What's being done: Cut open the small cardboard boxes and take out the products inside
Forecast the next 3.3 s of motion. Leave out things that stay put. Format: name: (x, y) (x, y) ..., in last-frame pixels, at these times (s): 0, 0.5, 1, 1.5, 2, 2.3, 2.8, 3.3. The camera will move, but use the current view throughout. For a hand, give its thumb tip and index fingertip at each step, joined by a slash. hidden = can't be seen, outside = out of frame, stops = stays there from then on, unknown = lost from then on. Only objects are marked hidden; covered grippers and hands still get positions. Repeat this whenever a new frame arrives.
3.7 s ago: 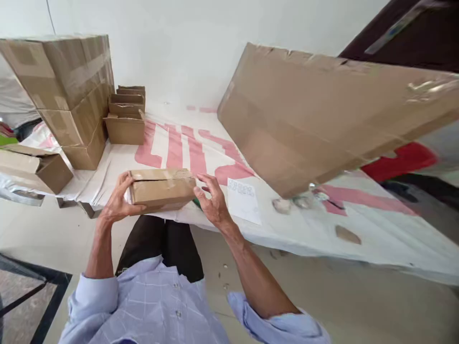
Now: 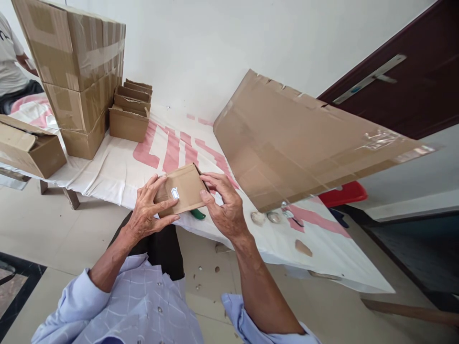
small cardboard box: (181, 190) (177, 191) (159, 189) (155, 191) stops
green utility knife: (197, 214) hidden hidden hidden hidden (192, 206) (195, 185) (182, 179)
left hand: (175, 217)/(176, 202) (173, 217)/(167, 182) (147, 211)/(137, 179) (142, 200)/(134, 184) (139, 199)/(140, 180) (141, 195)/(137, 180) (136, 197)/(134, 177) (137, 200)/(136, 181)
right hand: (201, 190)/(195, 179) (187, 202)/(185, 184) (171, 201)/(168, 188) (163, 204)/(158, 196) (183, 192)/(177, 184) (189, 207)/(192, 205) (200, 182)/(199, 191) (182, 177)/(186, 187)

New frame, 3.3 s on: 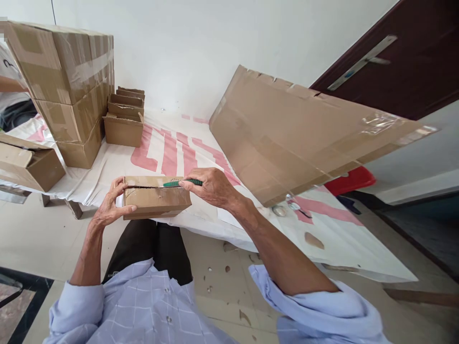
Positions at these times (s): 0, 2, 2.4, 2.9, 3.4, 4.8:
green utility knife: (180, 183) (202, 202) stops
right hand: (179, 181)/(184, 190) (183, 173)/(192, 182) (177, 176)/(186, 180) (174, 184)/(168, 191) (167, 195)/(162, 201) (165, 196)/(161, 200)

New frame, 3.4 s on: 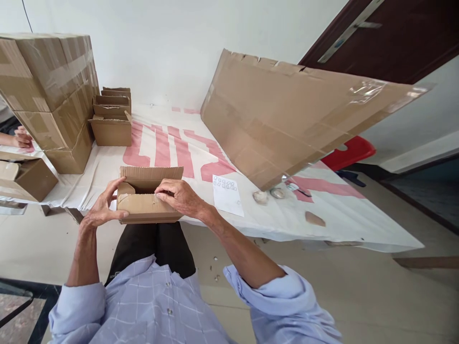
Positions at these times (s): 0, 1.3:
left hand: (129, 213)/(127, 179) (134, 201)/(127, 177)

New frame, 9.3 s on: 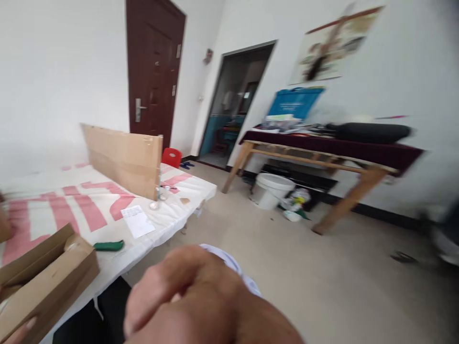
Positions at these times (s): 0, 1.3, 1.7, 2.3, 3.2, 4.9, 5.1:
small cardboard box: hidden (46, 296) (59, 281) (51, 295) (58, 296) (51, 291) (58, 291)

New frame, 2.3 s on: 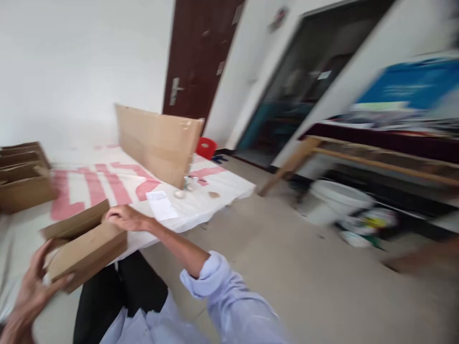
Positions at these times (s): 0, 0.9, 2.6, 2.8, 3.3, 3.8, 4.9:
left hand: (72, 265)/(56, 239) (74, 279)/(57, 245) (64, 249)/(58, 237) (65, 253)/(65, 252) (66, 256)/(69, 256) stops
right hand: (110, 220)/(106, 225) (113, 225)/(112, 227) (108, 216)/(110, 220) (110, 220)/(114, 223) stops

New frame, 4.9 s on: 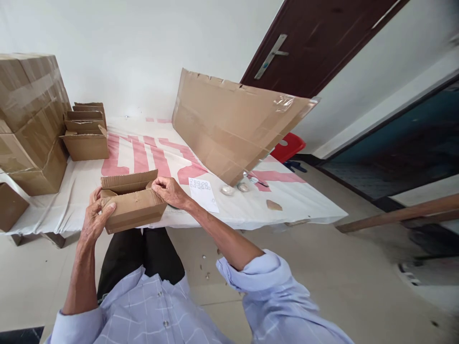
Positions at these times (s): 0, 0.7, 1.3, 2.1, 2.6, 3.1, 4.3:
yellow product with red label: hidden (133, 210) (133, 210) (133, 210) (136, 205) (135, 204) (136, 200)
left hand: (115, 204)/(114, 203) (117, 226)/(111, 197) (106, 220)/(108, 198) (119, 224)/(110, 198) (118, 223)/(110, 197) (118, 220)/(109, 195) (117, 218)/(109, 193)
right hand: (153, 188)/(156, 190) (151, 223)/(156, 233) (141, 212)/(140, 217) (157, 202)/(156, 198) (152, 203)/(147, 198) (144, 205)/(141, 196) (144, 204)/(142, 197)

